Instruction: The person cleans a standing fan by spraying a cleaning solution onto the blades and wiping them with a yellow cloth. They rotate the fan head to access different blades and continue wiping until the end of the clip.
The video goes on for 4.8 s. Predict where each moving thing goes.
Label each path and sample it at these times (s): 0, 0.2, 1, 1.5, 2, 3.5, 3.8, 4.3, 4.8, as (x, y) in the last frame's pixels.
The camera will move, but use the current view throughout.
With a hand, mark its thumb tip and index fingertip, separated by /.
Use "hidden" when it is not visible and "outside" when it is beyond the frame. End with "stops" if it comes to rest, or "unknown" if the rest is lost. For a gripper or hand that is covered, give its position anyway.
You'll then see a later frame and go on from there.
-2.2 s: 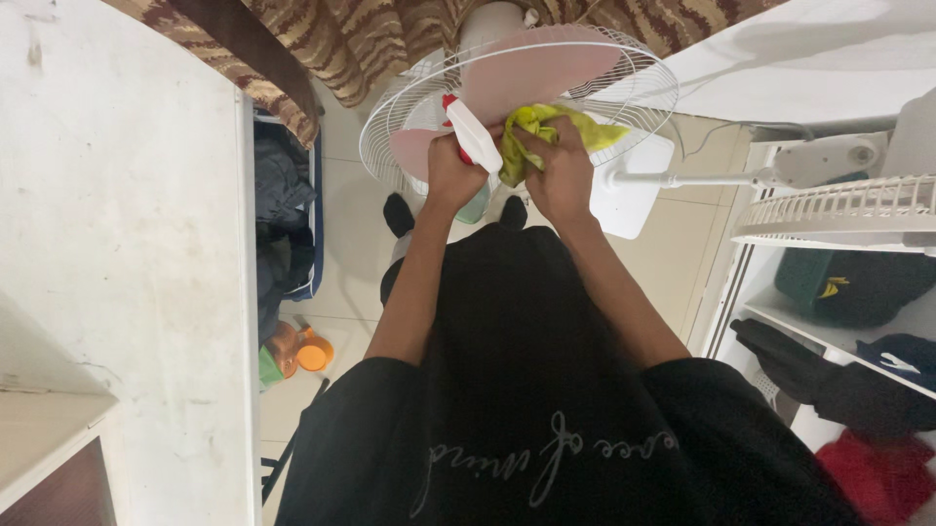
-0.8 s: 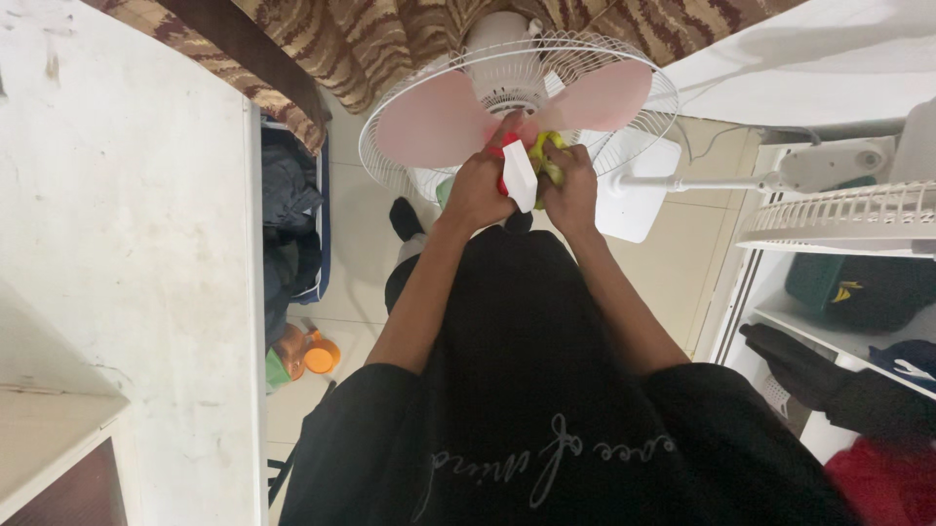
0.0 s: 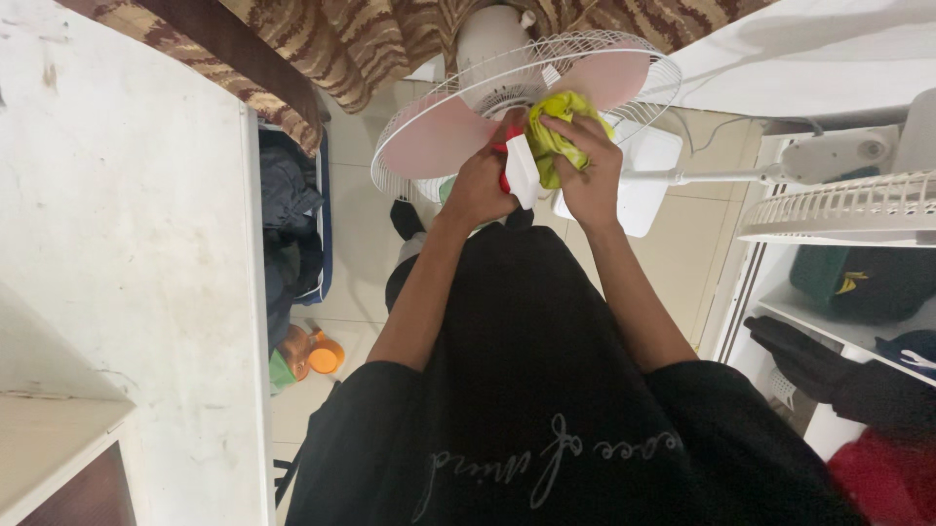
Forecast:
yellow cloth: (560, 129) (556, 118) (573, 100) (571, 100) (568, 99) (556, 113) (590, 118) (591, 109) (580, 104)
right hand: (561, 163)/(549, 120) (548, 153)/(531, 117) (580, 113)/(574, 93) (573, 115)/(567, 92) (573, 110)/(564, 86) (561, 119)/(558, 97) (601, 116)/(606, 96) (611, 100)/(619, 75) (599, 95)/(602, 65)

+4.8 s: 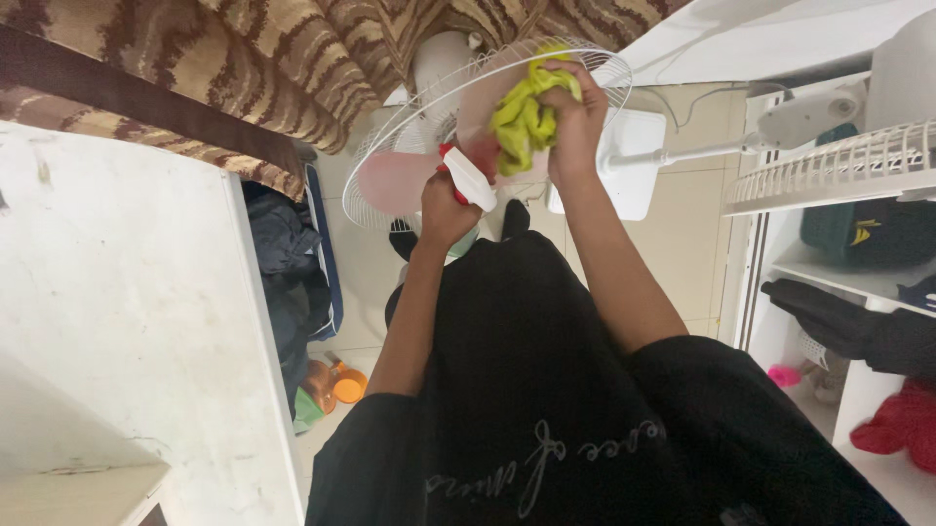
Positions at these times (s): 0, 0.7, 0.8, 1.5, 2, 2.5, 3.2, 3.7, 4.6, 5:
spray bottle with white and red trigger head: (467, 188) (461, 196) (460, 199) (436, 233) (457, 234) (418, 238) (503, 223) (484, 213) (438, 233) (448, 228)
yellow cloth: (529, 113) (518, 228) (514, 234) (488, 213) (538, 179) (512, 199) (549, 258) (570, 265) (577, 267) (566, 196)
standing fan with pink blades: (480, 133) (485, 135) (484, 136) (477, 140) (475, 143) (476, 140) (464, 146) (464, 146) (464, 146) (476, 147)
left hand: (484, 197)/(480, 180) (480, 192)/(483, 170) (480, 192)/(485, 172) (455, 234)/(461, 212) (501, 245)/(475, 219) (439, 211)/(437, 218) (517, 222)/(509, 185) (495, 207)/(486, 177) (448, 230)/(435, 209) (461, 229)/(464, 185)
right hand: (546, 100)/(543, 72) (521, 212)/(531, 215) (505, 204)/(520, 192) (474, 181)/(494, 181) (477, 180)/(494, 171) (480, 183)/(496, 170) (540, 228)/(547, 226) (573, 237)/(573, 242) (566, 268)/(573, 254) (580, 174)/(575, 164)

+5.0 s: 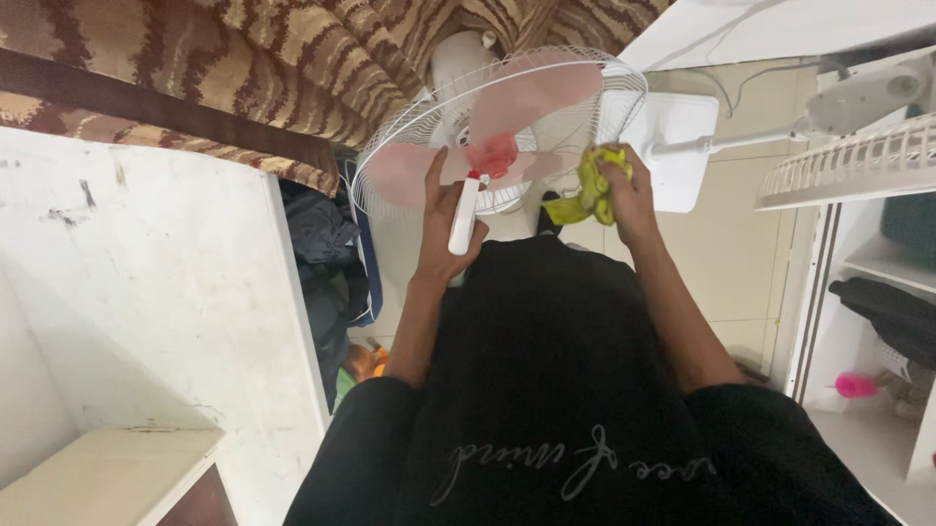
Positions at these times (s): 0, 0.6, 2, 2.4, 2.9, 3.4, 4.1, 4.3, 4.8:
spray bottle with white and red trigger head: (464, 221) (488, 210) (493, 205) (495, 204) (495, 206) (499, 202) stops
yellow cloth: (589, 187) (512, 158) (539, 137) (545, 130) (553, 124) (564, 105) (551, 117) (575, 101) (552, 115)
left hand: (477, 221)/(479, 178) (497, 222)/(502, 177) (507, 209)/(504, 171) (509, 207)/(508, 170) (507, 210)/(507, 167) (511, 203)/(509, 167) (511, 208)/(509, 174) (515, 203)/(509, 176) (514, 203)/(509, 167)
right hand: (603, 164)/(598, 154) (517, 170)/(511, 134) (544, 124)/(554, 109) (554, 113)/(564, 102) (557, 103)/(568, 93) (573, 83)/(584, 75) (560, 94)/(572, 85) (595, 72)/(603, 75) (532, 120)/(614, 61)

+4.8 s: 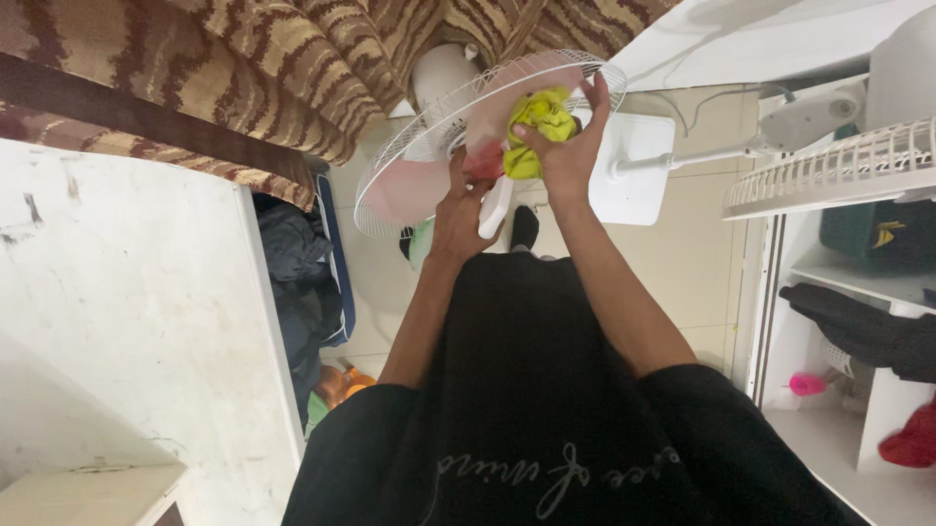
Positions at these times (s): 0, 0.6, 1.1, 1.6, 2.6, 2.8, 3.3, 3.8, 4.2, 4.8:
yellow cloth: (537, 129) (561, 117) (555, 114) (550, 111) (550, 104) (539, 117) (558, 109) (558, 108) (552, 129) (594, 126)
right hand: (518, 133)/(595, 79) (554, 111)/(573, 96) (541, 107)/(569, 93) (540, 110)/(571, 87) (545, 82)/(568, 75) (526, 110)/(573, 78) (560, 79)/(578, 83) (575, 70)/(581, 75) (531, 124)/(578, 77) (593, 125)/(616, 104)

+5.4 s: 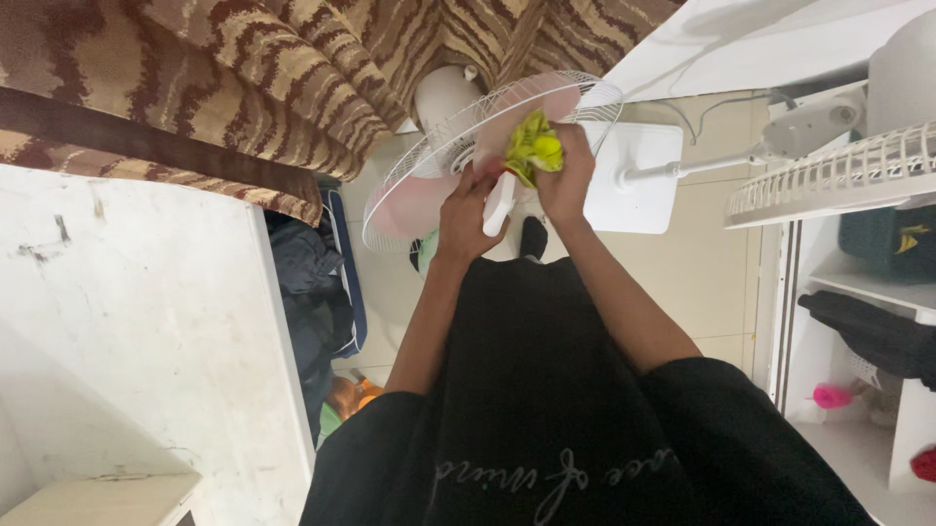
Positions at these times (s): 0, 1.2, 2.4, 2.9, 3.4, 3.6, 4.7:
yellow cloth: (532, 148) (507, 154) (499, 185) (513, 166) (508, 163) (521, 148) (489, 175)
left hand: (506, 216)/(497, 176) (501, 223)/(496, 180) (507, 226)/(497, 200) (506, 227)/(505, 186) stops
right hand: (540, 151)/(549, 124) (514, 158)/(514, 123) (510, 189)/(487, 180) (520, 173)/(507, 150) (513, 177)/(499, 146) (528, 151)/(529, 121) (497, 172)/(491, 145)

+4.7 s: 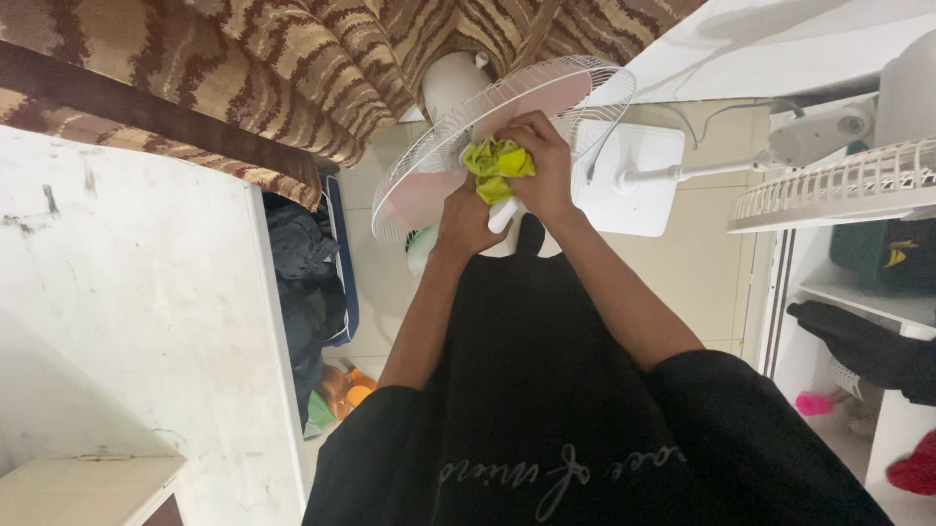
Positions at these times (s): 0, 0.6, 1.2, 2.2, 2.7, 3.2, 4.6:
yellow cloth: (496, 167) (520, 152) (535, 138) (520, 154) (525, 148) (544, 131) (550, 123)
right hand: (504, 164)/(499, 136) (533, 148)/(531, 123) (537, 133)/(555, 115) (512, 163)/(521, 141) (522, 149)/(538, 129) (543, 124)/(552, 113) (553, 154)/(559, 95)

